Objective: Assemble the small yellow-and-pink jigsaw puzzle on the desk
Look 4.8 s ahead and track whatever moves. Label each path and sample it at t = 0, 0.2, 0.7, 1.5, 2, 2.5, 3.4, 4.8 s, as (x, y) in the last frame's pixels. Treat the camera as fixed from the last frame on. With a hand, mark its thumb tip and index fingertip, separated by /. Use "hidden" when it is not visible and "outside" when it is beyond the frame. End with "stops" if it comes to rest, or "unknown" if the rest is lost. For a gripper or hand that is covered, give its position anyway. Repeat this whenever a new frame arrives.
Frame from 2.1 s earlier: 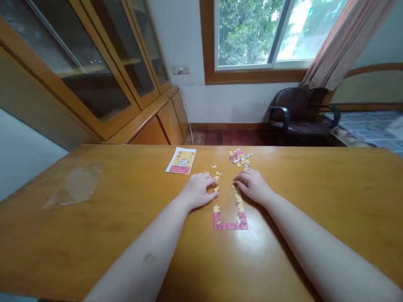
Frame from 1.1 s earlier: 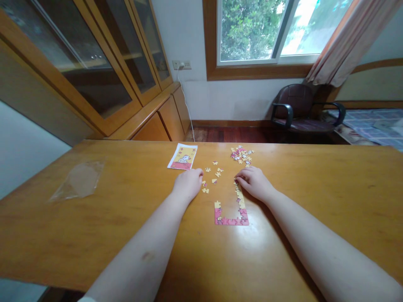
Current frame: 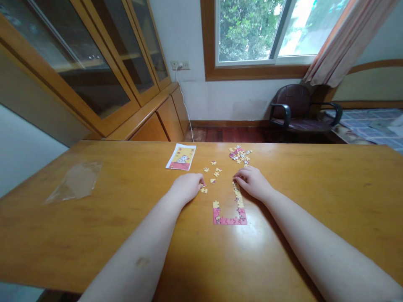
yellow jigsaw piece: (203, 185) (201, 187) (207, 182) (221, 191) (222, 187) stops
yellow jigsaw piece with pink marking: (212, 180) (212, 180) (212, 180) (212, 180) (212, 180) (220, 184) (222, 184) hidden
left hand: (200, 186)/(202, 186) (199, 189)/(199, 188) (205, 185)/(204, 184) (220, 192)/(216, 191) (208, 180)/(213, 181) (216, 186)/(223, 184) stops
right hand: (236, 178)/(235, 181) (236, 178)/(235, 181) (235, 178)/(234, 180) (226, 190)/(223, 191) (228, 187)/(227, 187) (227, 187)/(227, 188) (227, 187)/(228, 188) (225, 192)/(224, 191)

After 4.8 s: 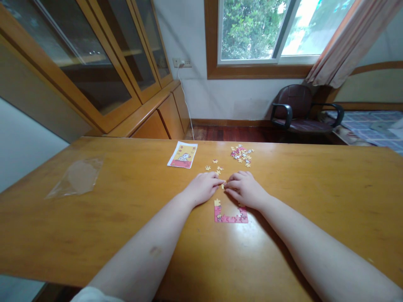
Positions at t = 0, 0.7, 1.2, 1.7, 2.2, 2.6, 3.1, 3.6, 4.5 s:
yellow jigsaw piece: (223, 186) (222, 186) (233, 182) (245, 178) stops
left hand: (219, 185)/(225, 184) (219, 186)/(223, 185) (214, 181)/(214, 179) (215, 182)/(214, 179) (213, 179)/(212, 177) (216, 180)/(216, 172) (216, 180)/(218, 168) (214, 179)/(217, 173) (213, 178)/(214, 177)
right hand: (226, 190)/(225, 189) (226, 189)/(224, 186) (235, 175)/(234, 178) (252, 162)/(247, 170) (247, 165)/(244, 175) (245, 166)/(243, 175) (244, 166)/(242, 174) (244, 167)/(242, 175) (250, 162)/(249, 177)

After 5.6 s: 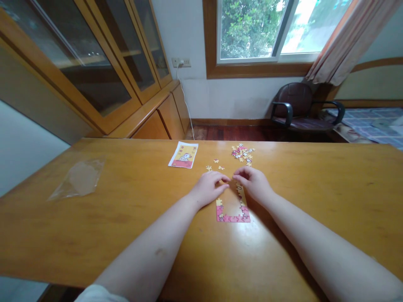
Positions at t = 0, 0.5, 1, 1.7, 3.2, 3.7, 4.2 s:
yellow jigsaw piece: hidden hidden hidden hidden (250, 177) (248, 178) (228, 180)
yellow jigsaw piece: hidden (227, 181) (227, 179) (226, 180) (221, 176) (220, 175) hidden
left hand: (227, 186)/(229, 183) (226, 184)/(225, 185) (226, 183)/(224, 184) (222, 185)/(220, 182) (217, 181)/(218, 180) (215, 179)/(216, 179) (225, 185)/(228, 177)
right hand: (234, 177)/(235, 177) (229, 181)/(232, 180) (232, 183)/(229, 183) (230, 184)/(228, 185) (254, 174)/(253, 178) (251, 181)/(251, 183) (232, 181)/(231, 180)

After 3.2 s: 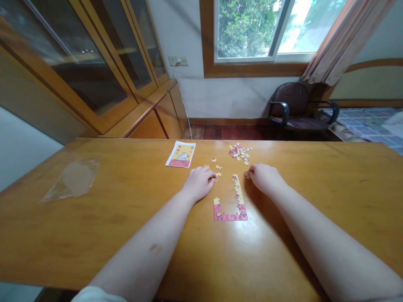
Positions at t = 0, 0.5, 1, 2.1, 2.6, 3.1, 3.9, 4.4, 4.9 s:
yellow jigsaw piece: (247, 175) (245, 177) (226, 178) hidden (229, 178) stops
left hand: (214, 179)/(216, 179) (212, 178)/(214, 178) (223, 183)/(225, 176) (222, 182)/(221, 185) (222, 183)/(224, 177) (223, 190)/(226, 177) stops
right hand: (251, 173)/(250, 176) (248, 179)/(248, 181) (229, 179)/(228, 179) (227, 184)/(225, 185) (232, 178)/(230, 177) (230, 178)/(229, 177) (235, 172)/(233, 177) stops

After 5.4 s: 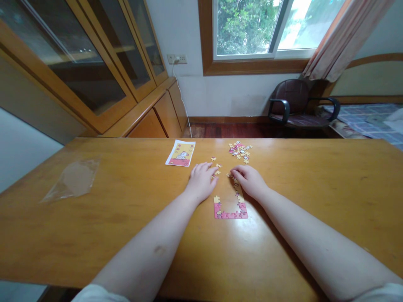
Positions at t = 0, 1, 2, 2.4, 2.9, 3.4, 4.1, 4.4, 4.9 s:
left hand: (217, 178)/(217, 170) (194, 168)/(198, 166) (205, 173)/(204, 173) (203, 177)/(203, 176) (205, 179)/(205, 176) (211, 180)/(213, 176) (214, 176)/(215, 176) (222, 179)/(220, 174) (220, 176)/(218, 174)
right hand: (234, 171)/(231, 175) (234, 171)/(232, 176) (233, 172)/(232, 176) (233, 172)/(232, 176) (233, 173)/(232, 176) (233, 173)/(231, 176) (231, 174)/(230, 176) (226, 182)/(226, 179) (229, 178)/(227, 178)

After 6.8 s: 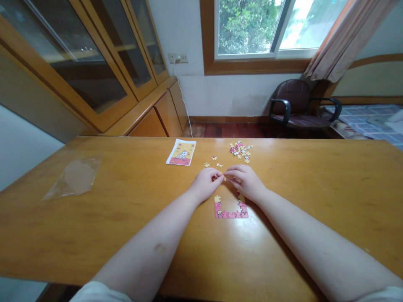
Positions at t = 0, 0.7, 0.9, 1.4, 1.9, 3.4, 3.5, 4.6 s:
left hand: (223, 177)/(223, 181) (217, 177)/(217, 173) (218, 177)/(219, 173) (217, 178)/(220, 174) (216, 177)/(220, 173) (217, 176)/(219, 174) (217, 176)/(219, 174) (204, 170)/(206, 164)

